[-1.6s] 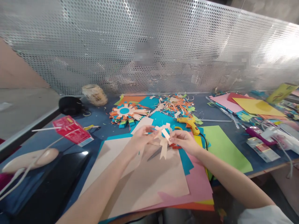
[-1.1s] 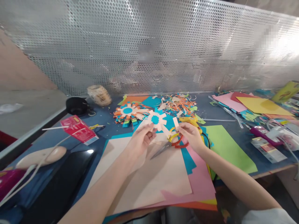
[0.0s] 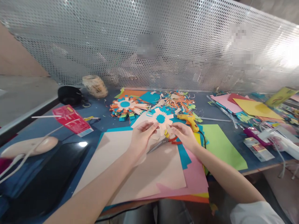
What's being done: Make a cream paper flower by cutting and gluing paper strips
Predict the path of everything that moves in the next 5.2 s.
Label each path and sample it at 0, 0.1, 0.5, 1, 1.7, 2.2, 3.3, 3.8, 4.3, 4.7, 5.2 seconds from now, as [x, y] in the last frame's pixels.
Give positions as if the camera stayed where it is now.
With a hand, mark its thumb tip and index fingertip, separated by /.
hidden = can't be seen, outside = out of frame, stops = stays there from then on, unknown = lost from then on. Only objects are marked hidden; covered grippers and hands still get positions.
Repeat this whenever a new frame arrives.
cream paper flower with blue center: [161, 119] [162, 120] [164, 121] [167, 125] [163, 122] [161, 121] [165, 124] [150, 118] [151, 129] [151, 128] hidden
short cream paper strip: [169, 129] [169, 130] [166, 131] [165, 136] [169, 134] [169, 133] [164, 136] [165, 141] [167, 134] [166, 135] [158, 126]
left hand: [159, 124]/[157, 124] [160, 125]/[158, 125] [162, 126]/[160, 126] [166, 129]/[161, 128] [162, 128]/[156, 127] [161, 127]/[156, 126] [164, 130]/[158, 129] [154, 123]/[149, 123] [158, 131]/[157, 123] [168, 139]/[167, 142] [161, 128]/[162, 130]
right hand: [171, 128]/[168, 129] [169, 129]/[169, 132] [168, 131]/[170, 136] [167, 133]/[167, 136] [168, 132]/[167, 134] [172, 130]/[170, 134] [165, 138]/[174, 139] [166, 144]/[169, 145] [168, 137]/[170, 138] [168, 137]/[170, 140] [177, 137]/[169, 134]

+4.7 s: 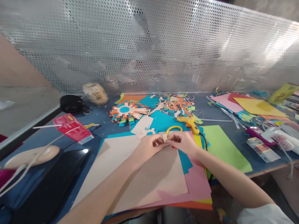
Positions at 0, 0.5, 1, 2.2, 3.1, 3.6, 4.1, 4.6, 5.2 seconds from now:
short cream paper strip: [165, 139] [157, 130] [156, 128] [147, 124] stops
scissors with red and yellow handles: [167, 146] [167, 146] [167, 144] [163, 134] [159, 136] stops
left hand: [168, 143]/[166, 146] [160, 132]/[161, 134] [158, 131]/[158, 133] [151, 125]/[151, 126] stops
right hand: [167, 141]/[170, 144] [178, 140]/[168, 138] [177, 136]/[168, 134] [170, 146]/[175, 146] [171, 149]/[173, 147] stops

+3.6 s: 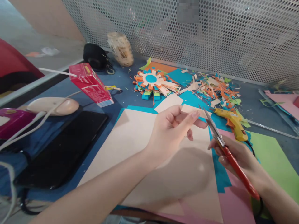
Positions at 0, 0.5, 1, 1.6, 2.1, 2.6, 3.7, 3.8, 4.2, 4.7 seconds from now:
short cream paper strip: [196, 111] [196, 111] [196, 111] [196, 111] [195, 110] [195, 110] [194, 100] [197, 101] [203, 111] [199, 110]
scissors with red and yellow handles: [221, 142] [220, 142] [220, 142] [221, 143] [220, 142] [223, 142] [248, 149] [255, 149] hidden [249, 154]
left hand: [201, 112]/[199, 119] [201, 111]/[198, 118] [201, 111]/[198, 118] [201, 111]/[197, 119] [200, 111]/[196, 119] [199, 110]/[195, 118] [191, 100]/[188, 102] [193, 101]/[189, 104] [199, 109]/[194, 108] [194, 105]/[192, 98]
right hand: [214, 157]/[210, 151] [214, 157]/[210, 151] [213, 156]/[210, 151] [212, 156]/[211, 152] [211, 152]/[215, 155] [209, 151]/[218, 157] [213, 149]/[214, 150] [215, 148]/[216, 149] [216, 154]/[215, 153] [214, 158]/[216, 157]

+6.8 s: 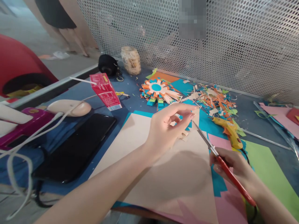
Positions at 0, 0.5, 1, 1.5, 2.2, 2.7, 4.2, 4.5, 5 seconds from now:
short cream paper strip: [195, 119] [183, 105] [186, 107] [188, 114] [192, 121] [195, 126] stops
scissors with red and yellow handles: [214, 151] [229, 152] [236, 141] [242, 155] [248, 153] stops
yellow hot glue gun: [228, 128] [228, 128] [228, 128] [228, 128] [237, 129] [237, 128] [239, 130] [242, 130] [246, 130]
left hand: [192, 116]/[197, 111] [183, 104]/[180, 97] [186, 109]/[181, 99] [190, 113]/[186, 112] [197, 123]/[189, 120] [201, 128]/[192, 128] stops
right hand: [209, 164]/[214, 169] [210, 156]/[216, 161] [216, 139]/[221, 141] [230, 136]/[227, 145] [230, 130]/[231, 136] [223, 138]/[236, 135] [225, 139]/[234, 140] stops

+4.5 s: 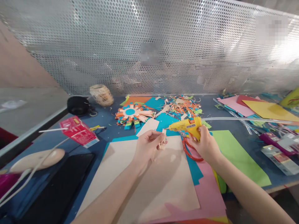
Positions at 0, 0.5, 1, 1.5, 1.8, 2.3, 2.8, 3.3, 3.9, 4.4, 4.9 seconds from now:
cream paper flower with blue center: [163, 143] [163, 143] [163, 143] [163, 143] [163, 143] [163, 143] [156, 141] [177, 128] [174, 128] stops
short cream paper strip: [164, 133] [164, 133] [162, 132] [160, 130] [159, 129] [148, 124] [149, 123] [156, 127] [164, 132] stops
yellow hot glue gun: [188, 126] [189, 126] [194, 122] [197, 126] [197, 127] [205, 132] stops
left hand: [167, 134]/[163, 137] [166, 133]/[162, 136] [165, 132]/[161, 134] [161, 131]/[159, 132] [161, 130]/[158, 130] [149, 123]/[147, 123] [150, 124]/[148, 125] [158, 129]/[156, 129] [168, 136]/[165, 139] [170, 140]/[167, 138] [169, 139]/[164, 143]
right hand: [190, 135]/[196, 133] [191, 135]/[196, 133] [191, 132]/[198, 128] [195, 128]/[200, 128] [194, 127]/[199, 127] [164, 144]/[167, 139] [162, 138]/[163, 129] [179, 124]/[182, 121] [177, 128]/[183, 117] stops

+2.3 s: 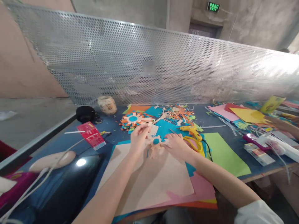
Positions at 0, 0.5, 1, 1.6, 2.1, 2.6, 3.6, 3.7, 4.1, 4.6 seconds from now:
cream paper flower with blue center: [156, 142] [157, 142] [174, 130] [171, 129] [171, 129] [170, 129] [170, 130] stops
short cream paper strip: [149, 127] [151, 127] [156, 130] [163, 133] [164, 133] [163, 133] hidden hidden hidden hidden
left hand: [151, 126]/[149, 126] [151, 127]/[150, 128] [158, 131]/[156, 132] [167, 136]/[164, 139] [168, 139]/[166, 138] [168, 138]/[163, 142] [166, 137]/[164, 140] stops
right hand: [164, 145]/[165, 140] [161, 140]/[162, 132] [175, 127]/[178, 124] [174, 129]/[178, 121] [173, 130]/[178, 121] [173, 130]/[177, 122] [172, 131]/[177, 122] stops

